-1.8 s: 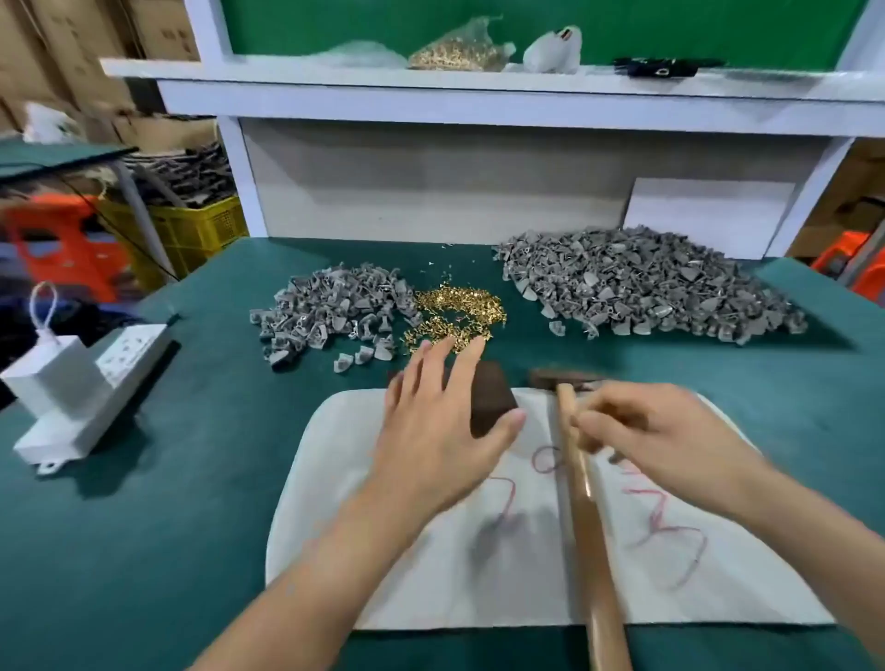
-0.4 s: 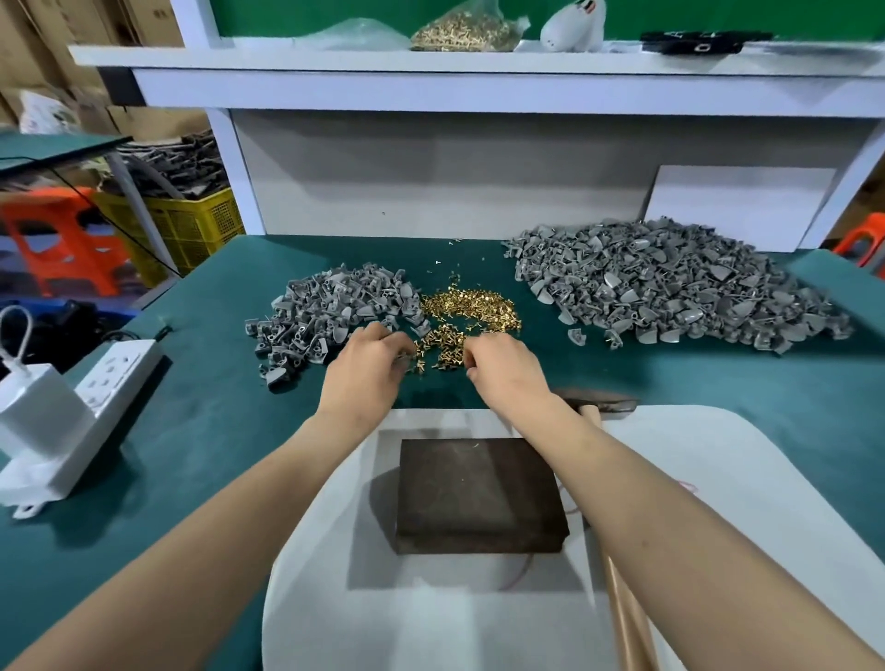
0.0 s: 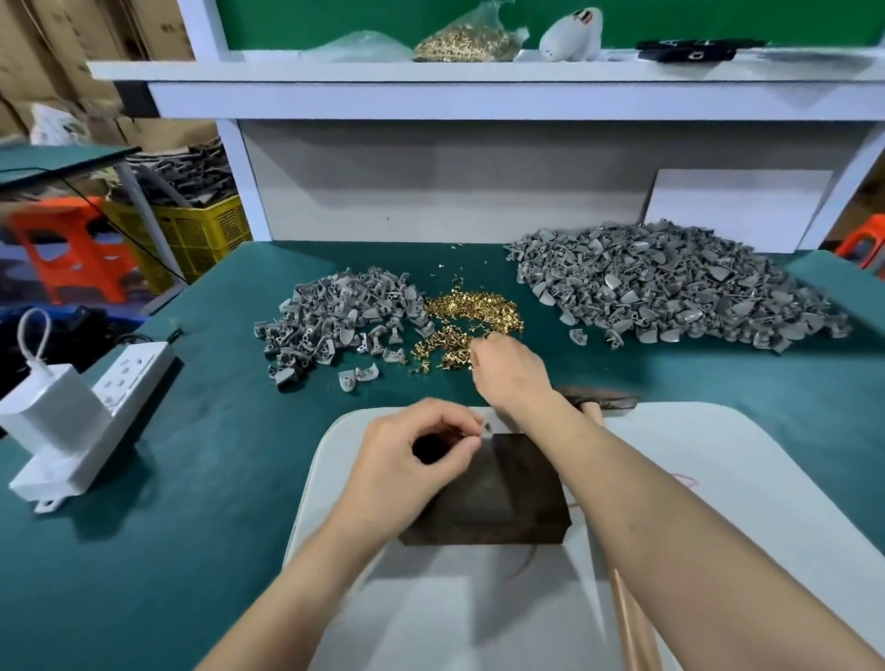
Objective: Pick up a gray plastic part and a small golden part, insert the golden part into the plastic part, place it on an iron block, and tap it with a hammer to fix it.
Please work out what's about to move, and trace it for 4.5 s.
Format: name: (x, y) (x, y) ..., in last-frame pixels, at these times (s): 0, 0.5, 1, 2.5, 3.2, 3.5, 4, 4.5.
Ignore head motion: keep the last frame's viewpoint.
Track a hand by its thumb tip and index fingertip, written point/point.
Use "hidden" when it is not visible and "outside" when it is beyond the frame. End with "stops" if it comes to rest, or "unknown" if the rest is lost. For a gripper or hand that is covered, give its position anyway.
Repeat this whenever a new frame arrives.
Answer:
gray plastic part: (483, 427) (465, 448) (466, 447) (467, 462) stops
small golden pin: hidden hidden (471, 428) (472, 457) stops
left hand: (469, 440)/(480, 440) (455, 435)/(450, 418) (464, 440)/(476, 417) (474, 450)/(465, 442) (475, 475)/(469, 442) (474, 478)/(462, 446) stops
right hand: (482, 360)/(478, 356) (480, 344)/(482, 341) (470, 434)/(488, 424) (468, 458)/(475, 462) (476, 452)/(476, 458) (480, 449)/(481, 459) (477, 449)/(480, 460) (473, 451)/(478, 459)

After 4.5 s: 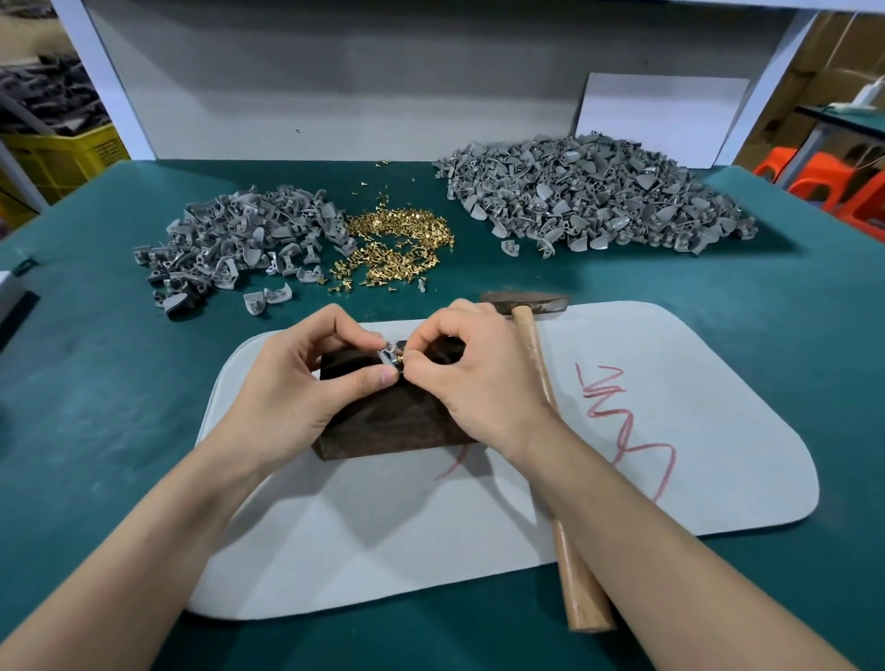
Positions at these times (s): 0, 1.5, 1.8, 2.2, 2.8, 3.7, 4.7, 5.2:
wooden-handled hammer: (549, 397) (549, 397) (549, 397) (551, 442) (613, 428) (573, 463) (612, 462) (588, 474)
left hand: (399, 379)/(380, 355) (395, 373)/(379, 353) (393, 371)/(379, 353) (397, 373)/(387, 344) (391, 368)/(380, 364) stops
right hand: (395, 354)/(401, 360) (406, 347)/(403, 359) (427, 334)/(414, 343) (505, 342)/(537, 320) (495, 297)/(498, 313) (422, 282)/(473, 350) (439, 262)/(485, 329) (431, 286)/(465, 342)

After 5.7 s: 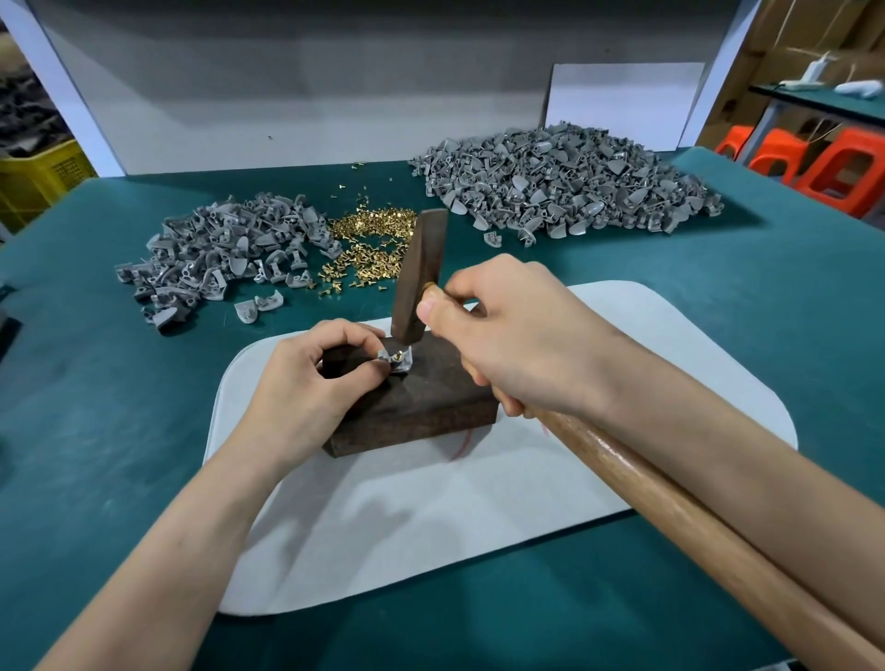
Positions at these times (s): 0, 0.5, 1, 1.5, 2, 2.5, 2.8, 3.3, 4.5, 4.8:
wooden-handled hammer: (588, 443) (572, 454) (584, 449) (604, 425) (583, 446) (594, 420) (596, 425) (587, 432) (579, 402) (579, 402)
gray plastic part: (398, 360) (399, 364) (398, 360) (399, 359) (398, 361) (399, 357) (400, 357) (380, 344) (401, 360) (405, 358)
small golden pin: (398, 356) (398, 356) (397, 356) (399, 355) (398, 357) (401, 351) (400, 349) (378, 338) (399, 347) (409, 350)
left hand: (382, 368)/(383, 366) (385, 366)/(384, 365) (382, 364)/(383, 363) (388, 363)/(382, 363) (388, 365)/(386, 364) (388, 363)/(386, 367) (387, 361)/(387, 369) (374, 339)/(366, 348) (396, 358)/(397, 357) (400, 351)/(397, 351)
right hand: (424, 287)/(462, 338) (411, 301)/(442, 353) (421, 290)/(457, 343) (421, 236)/(454, 300) (419, 292)/(444, 340) (502, 279)/(473, 299) (512, 289)/(485, 303) (521, 300)/(515, 327) (404, 346)/(405, 355) (409, 342)/(402, 345)

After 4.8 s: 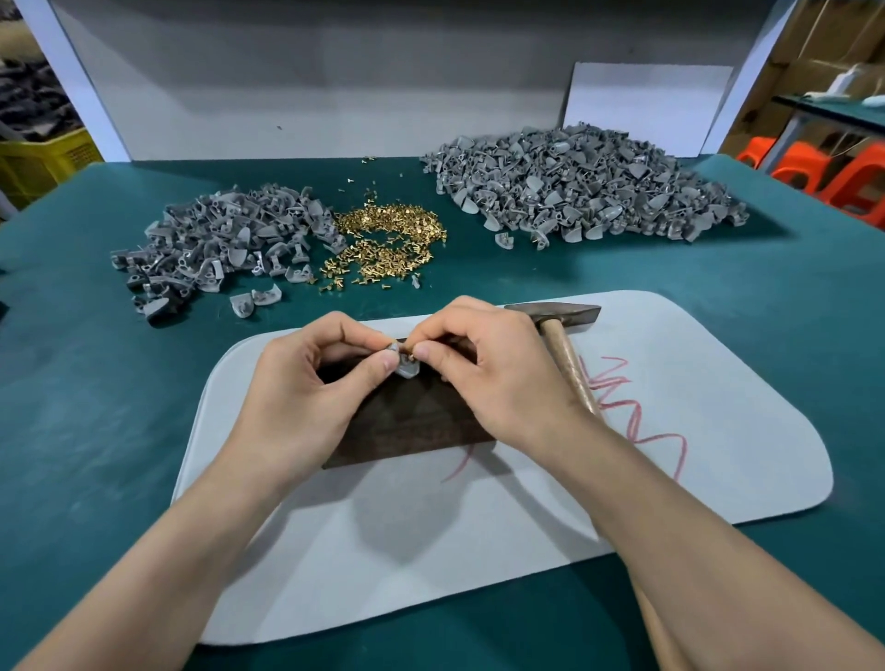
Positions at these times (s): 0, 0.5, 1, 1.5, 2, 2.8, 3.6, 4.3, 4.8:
gray plastic part: (405, 362) (405, 362) (405, 366) (406, 362) (407, 354) (407, 354) (454, 352) (491, 359) (492, 359)
small golden pin: (409, 354) (406, 349) (407, 347) (407, 344) hidden hidden hidden (499, 366) (498, 365)
left hand: (400, 355)/(396, 355) (404, 358)/(398, 342) (398, 352)/(403, 351) (401, 357)/(409, 351) (414, 378)/(418, 331) (415, 379)/(423, 337) (467, 379)/(467, 329) (498, 387)/(507, 336) (498, 386)/(505, 337)
right hand: (410, 346)/(402, 348) (407, 344)/(410, 348) (400, 347)/(399, 346) (412, 351)/(408, 351) (417, 354)/(416, 358) (419, 361)/(420, 364) (467, 364)/(468, 363) (497, 366)/(503, 366) (500, 365)/(503, 364)

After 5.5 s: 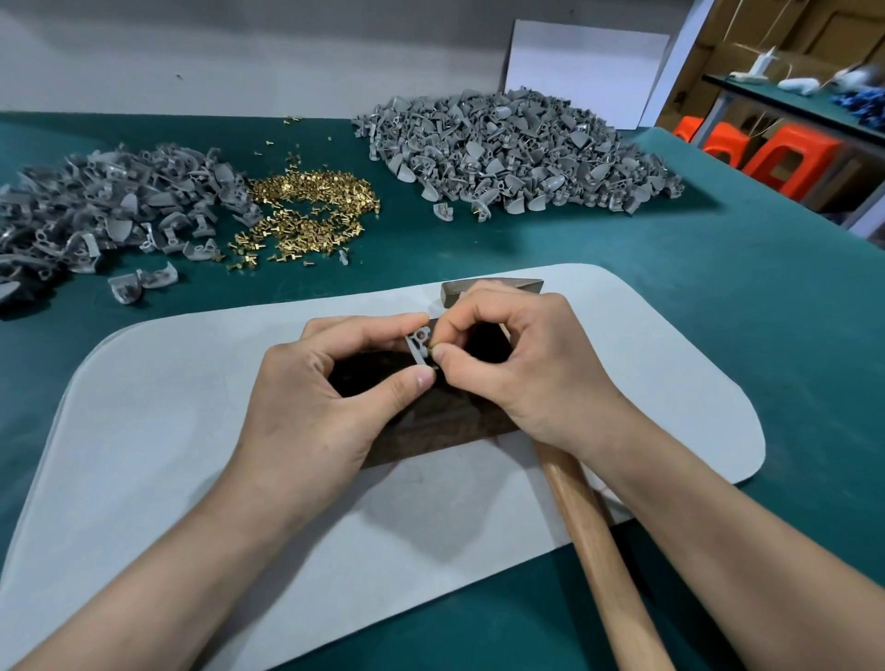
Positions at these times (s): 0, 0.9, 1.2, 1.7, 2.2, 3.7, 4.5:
wooden-handled hammer: (556, 459) (556, 459) (556, 459) (556, 459) (556, 459) (766, 420) (848, 449)
gray plastic part: (420, 344) (419, 345) (419, 347) (420, 349) (419, 349) (504, 317) (498, 325)
small golden pin: (430, 350) (429, 351) (429, 349) (432, 348) (431, 351) (501, 316) (495, 324)
left hand: (458, 378)/(435, 319) (456, 379)/(433, 320) (434, 379)/(435, 323) (435, 384)/(435, 314) (453, 385)/(434, 322) (486, 323)/(491, 319) (477, 328)/(485, 326)
right hand: (431, 354)/(435, 355) (432, 355)/(435, 355) (440, 350)/(442, 354) (437, 354)/(435, 358) (440, 355)/(441, 357) (571, 311)/(559, 278) (573, 237)/(611, 292)

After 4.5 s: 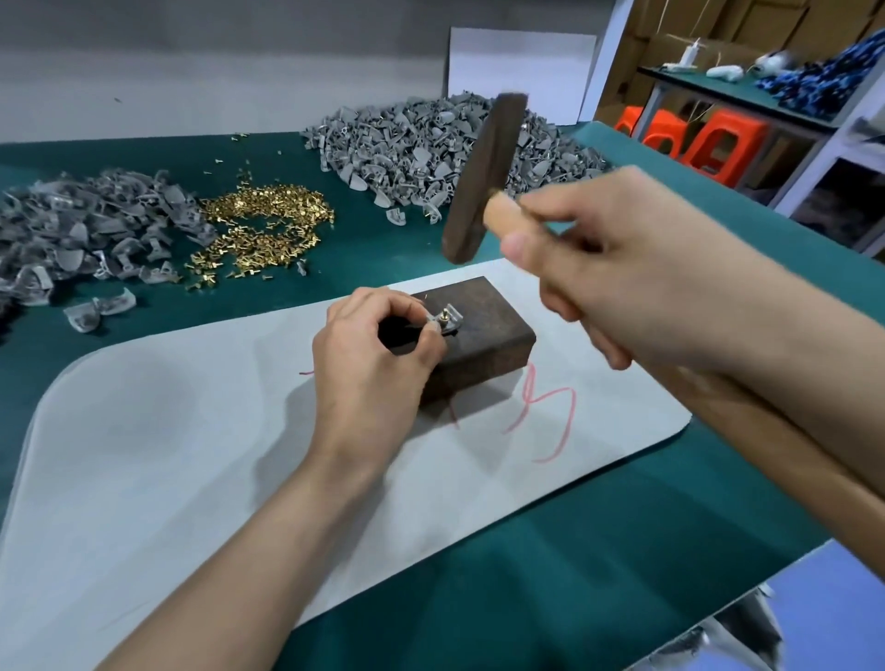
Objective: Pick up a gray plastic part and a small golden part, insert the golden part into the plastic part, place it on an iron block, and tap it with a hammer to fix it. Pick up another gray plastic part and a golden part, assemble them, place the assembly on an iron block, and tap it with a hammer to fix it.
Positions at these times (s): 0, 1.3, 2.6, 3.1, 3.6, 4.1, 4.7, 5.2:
wooden-handled hammer: (691, 387) (663, 425) (599, 349) (591, 355) (588, 351) (588, 352) (595, 354) (591, 348)
gray plastic part: hidden hidden hidden hidden hidden hidden (450, 298) (418, 325)
left hand: (430, 324)/(435, 321) (431, 327)/(436, 322) (431, 324)/(435, 331) (362, 143)/(347, 130) (162, 270)/(162, 249) (115, 236)/(135, 228) (458, 324)/(466, 294) (409, 289)/(411, 290)
right hand: (495, 235)/(532, 281) (484, 272)/(520, 310) (529, 238)/(501, 243) (524, 239)/(498, 241) stops

